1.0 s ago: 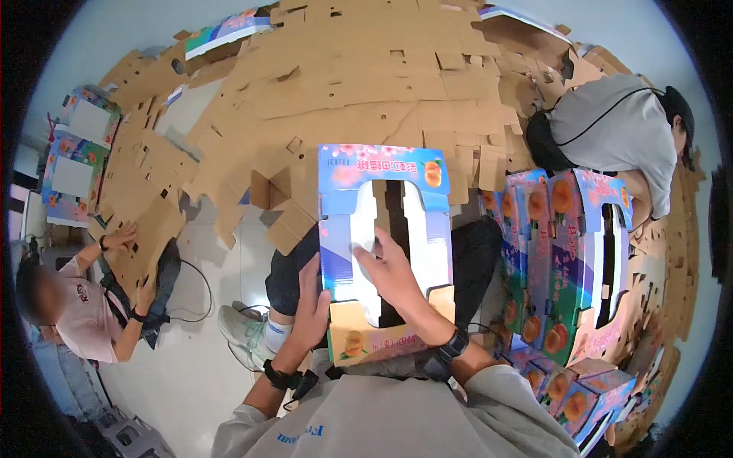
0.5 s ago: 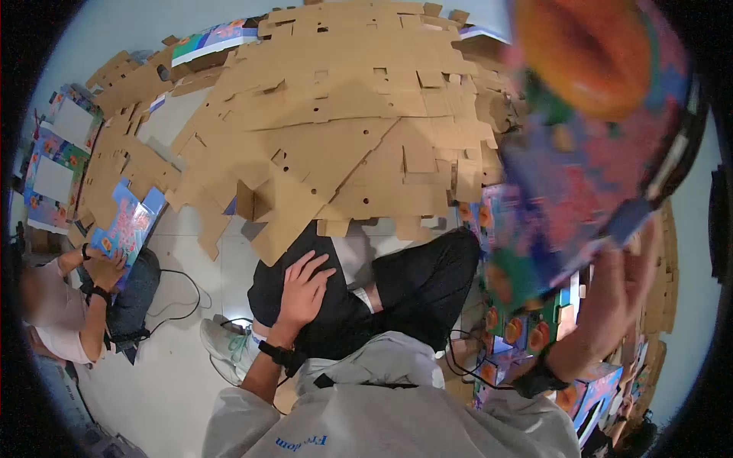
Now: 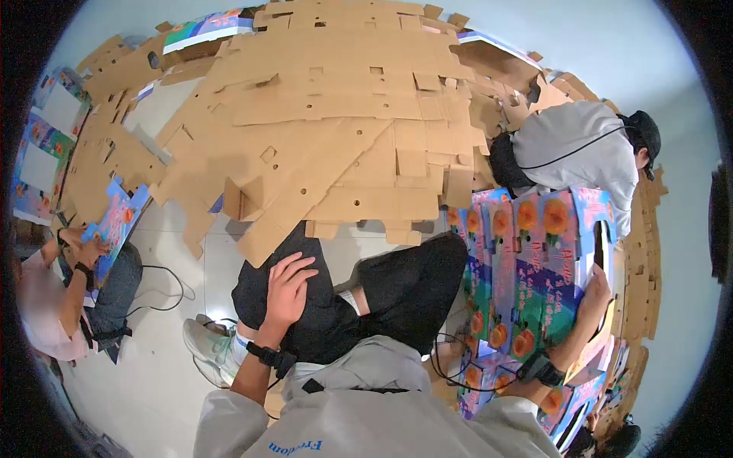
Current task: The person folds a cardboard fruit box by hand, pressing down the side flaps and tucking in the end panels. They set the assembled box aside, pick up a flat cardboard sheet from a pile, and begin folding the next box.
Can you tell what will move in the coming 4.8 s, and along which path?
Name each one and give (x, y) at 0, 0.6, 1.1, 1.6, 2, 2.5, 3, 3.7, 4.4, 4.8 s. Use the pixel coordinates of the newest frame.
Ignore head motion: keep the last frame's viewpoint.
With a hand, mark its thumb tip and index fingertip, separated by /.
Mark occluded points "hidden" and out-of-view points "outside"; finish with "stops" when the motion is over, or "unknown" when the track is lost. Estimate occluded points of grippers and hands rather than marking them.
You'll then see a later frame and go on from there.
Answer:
assembled peach-print fruit box: (578, 281) (583, 270) stops
brown die-cut cardboard box sheet: (346, 76) (346, 76) (346, 76) (346, 76) (346, 76) (361, 58) (358, 177) (382, 188) (360, 164) (358, 197)
left hand: (304, 283)/(314, 274) (304, 280)/(314, 272) (299, 268)/(303, 256) (259, 145)/(263, 141) (236, 120)/(246, 120) (241, 83)/(250, 96) (432, 359)/(438, 349) (274, 268)/(277, 260) (271, 306)/(268, 301) (292, 336)/(288, 322)
right hand: (594, 278)/(594, 268) (598, 258)/(600, 250) (488, 265)/(489, 252) (420, 284)/(426, 274) (421, 277)/(427, 272) (423, 271)/(428, 268) (423, 285)/(429, 276) (433, 292)/(426, 281) (436, 257)/(434, 251) (428, 282)/(407, 289)

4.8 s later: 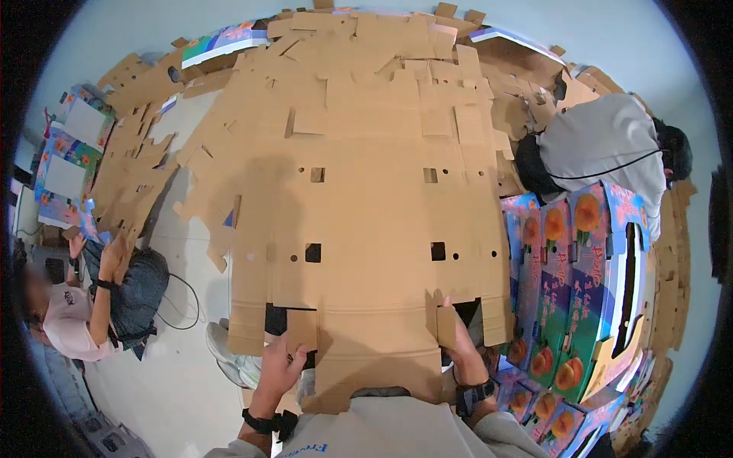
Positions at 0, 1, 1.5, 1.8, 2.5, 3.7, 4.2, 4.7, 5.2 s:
left hand: (304, 346)/(301, 332) (306, 343)/(305, 326) (322, 331)/(325, 299) (326, 318)/(328, 290) (328, 313)/(327, 288) (330, 309)/(322, 284) (334, 313)/(318, 277) (334, 313)/(322, 278) (334, 312)/(323, 278)
right hand: (445, 296)/(425, 302) (415, 298)/(404, 311) (436, 311)/(427, 314) (442, 314)/(439, 310) (447, 314)/(444, 310) (442, 346)/(441, 339) (466, 327)/(463, 329) (484, 305)/(485, 298) (436, 305)/(429, 299)

